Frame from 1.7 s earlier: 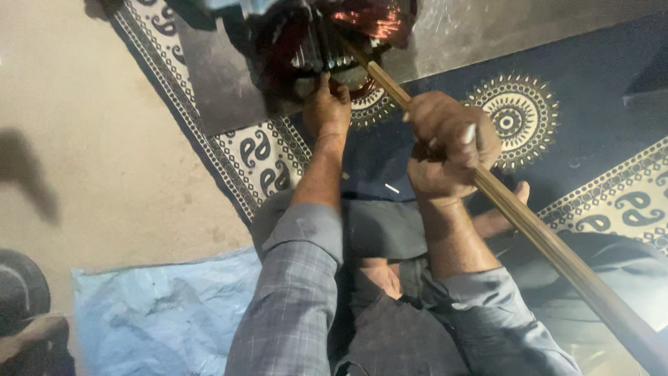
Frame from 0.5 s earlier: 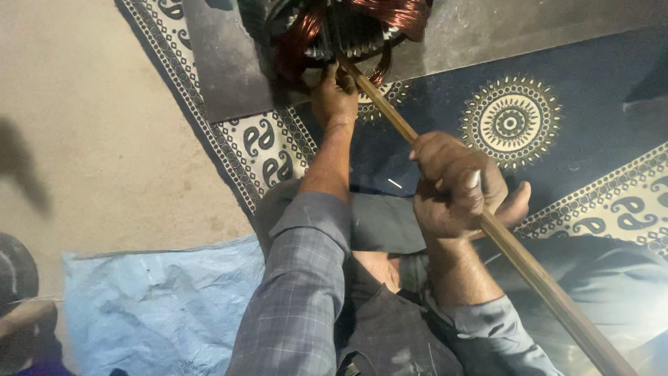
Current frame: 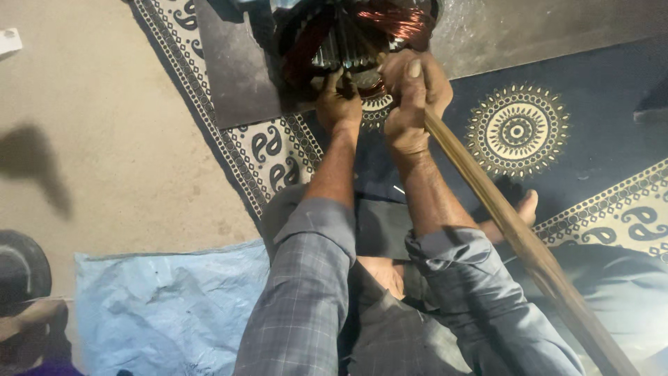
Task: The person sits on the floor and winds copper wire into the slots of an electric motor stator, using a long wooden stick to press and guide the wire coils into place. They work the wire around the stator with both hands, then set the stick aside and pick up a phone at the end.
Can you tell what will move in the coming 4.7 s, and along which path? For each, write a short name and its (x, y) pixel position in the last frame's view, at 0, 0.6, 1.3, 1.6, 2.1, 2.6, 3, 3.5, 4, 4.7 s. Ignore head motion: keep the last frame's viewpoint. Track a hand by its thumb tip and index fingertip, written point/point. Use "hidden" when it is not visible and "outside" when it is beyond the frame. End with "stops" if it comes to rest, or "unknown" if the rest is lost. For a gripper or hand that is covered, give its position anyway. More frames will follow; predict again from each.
long wooden stick: (434, 125) (450, 222) (470, 178) (443, 138) (465, 218) (449, 131) (462, 214) (454, 139) (608, 200) (501, 54)
left hand: (350, 75)/(342, 68) (351, 71)/(306, 71) (348, 69)/(333, 70) (353, 68)/(337, 69) (352, 67)/(339, 72) (351, 68)/(337, 68) (356, 62)/(349, 76) (353, 72)/(332, 80) (353, 74)/(335, 64) (348, 75)/(336, 75)
right hand: (418, 63)/(402, 84) (437, 179)/(419, 190) (481, 170)/(457, 171) (421, 81)/(406, 90) (452, 177)/(437, 188) (428, 73)/(415, 92) (445, 174)/(430, 181) (444, 94)/(423, 104) outside/(644, 185) (375, 105)/(379, 84)

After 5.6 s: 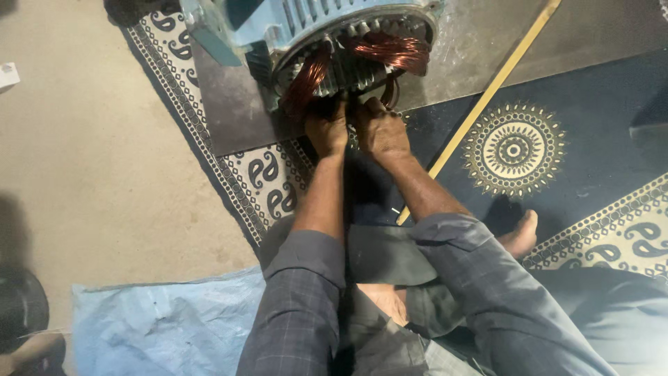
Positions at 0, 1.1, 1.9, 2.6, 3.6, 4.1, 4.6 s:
left hand: (347, 90)/(337, 97) (341, 96)/(326, 90) (337, 92)/(322, 85) (337, 98)/(319, 87) (355, 108)/(338, 113) (340, 107)/(341, 108) (366, 116)/(357, 124)
right hand: (354, 116)/(354, 102) (350, 121)/(350, 109) (346, 119)/(344, 107) (344, 119)/(345, 100) (388, 99)/(401, 91) (402, 106)/(406, 101) (388, 122)/(401, 104)

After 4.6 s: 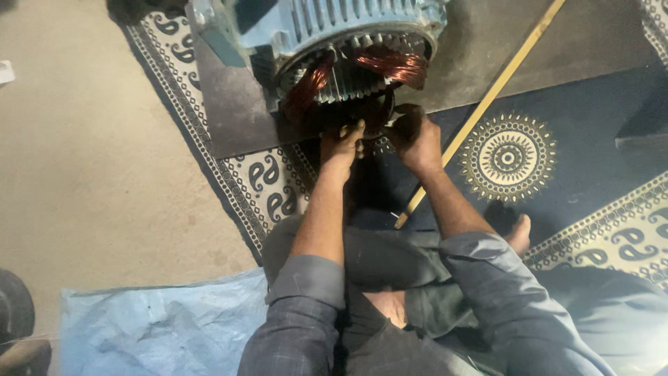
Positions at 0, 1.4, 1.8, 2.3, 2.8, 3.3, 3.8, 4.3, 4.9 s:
copper wire coil: (367, 127) (370, 126) (376, 111) (372, 108) (367, 115) (367, 121) (369, 129) (368, 116) (374, 123)
left hand: (365, 123)/(356, 130) (355, 123)/(338, 110) (367, 124)/(365, 114) (369, 113)/(367, 93) (353, 121)/(355, 119) (356, 131)/(360, 115) (356, 134)/(355, 121) (365, 134)/(364, 119) (373, 135)/(375, 125)
right hand: (387, 129)/(400, 112) (403, 134)/(408, 124) (383, 116)/(386, 107) (392, 105)/(381, 85) (392, 131)/(395, 135) (385, 127)/(381, 119) (385, 132)/(382, 125) (383, 112)/(405, 109) (389, 109)/(399, 109)

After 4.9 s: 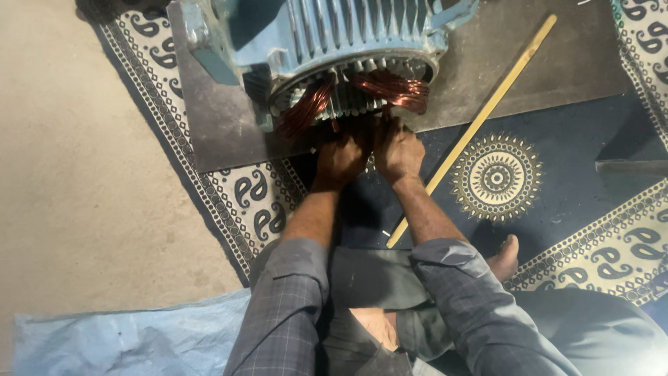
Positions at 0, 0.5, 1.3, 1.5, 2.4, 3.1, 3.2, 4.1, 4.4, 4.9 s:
left hand: (361, 148)/(364, 137) (359, 143)/(352, 128) (348, 141)/(349, 129) (352, 144)/(345, 133) (371, 151)/(357, 123) (370, 150)/(355, 120) (368, 147)/(354, 123) (347, 130)/(341, 132) (353, 125)/(341, 123) (359, 126)/(352, 124)
right hand: (379, 123)/(389, 123) (365, 114)/(408, 91) (377, 114)/(384, 103) (383, 119)/(410, 108) (371, 138)/(372, 132) (374, 141)/(371, 132) (370, 133)/(370, 127) (392, 138)/(402, 122) (371, 125)/(395, 102) (379, 125)/(391, 101)

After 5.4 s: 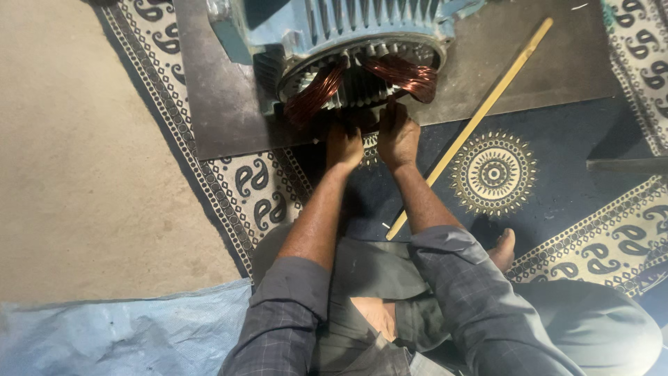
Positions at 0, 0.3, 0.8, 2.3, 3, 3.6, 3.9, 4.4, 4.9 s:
left hand: (359, 119)/(341, 102) (362, 116)/(350, 108) (342, 110)/(342, 118) (353, 142)/(352, 115) (348, 133)/(345, 132) (356, 137)/(352, 122) (362, 137)/(360, 127) (358, 147)/(352, 119) (378, 138)/(366, 114)
right hand: (387, 111)/(389, 100) (386, 108)/(387, 98) (369, 141)/(377, 129) (382, 131)/(371, 121) (376, 133)/(376, 129) (375, 130)/(357, 117) (376, 134)/(363, 119) (376, 140)/(384, 120) (371, 105)/(397, 84)

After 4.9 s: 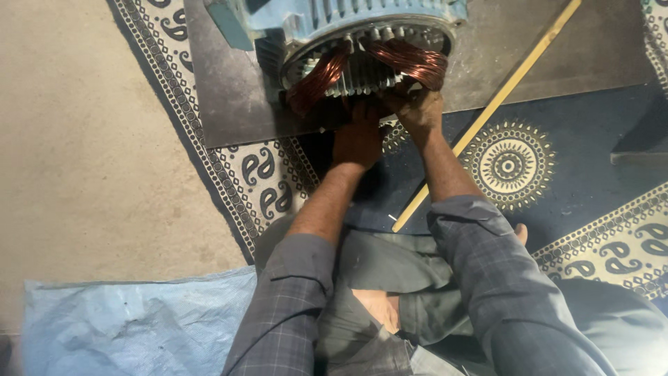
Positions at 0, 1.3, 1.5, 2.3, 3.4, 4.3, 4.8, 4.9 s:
left hand: (388, 127)/(376, 102) (408, 174)/(398, 157) (411, 173)/(400, 156) (379, 121)/(365, 123) (375, 109)/(352, 102) (390, 128)/(385, 132) (368, 109)/(353, 114) (371, 102)/(351, 99)
right hand: (381, 92)/(409, 71) (413, 181)/(442, 162) (423, 181)/(453, 161) (443, 171)/(459, 164) (395, 102)/(404, 105) (384, 202)/(392, 189) (401, 174)/(411, 167) (406, 157)/(415, 145)

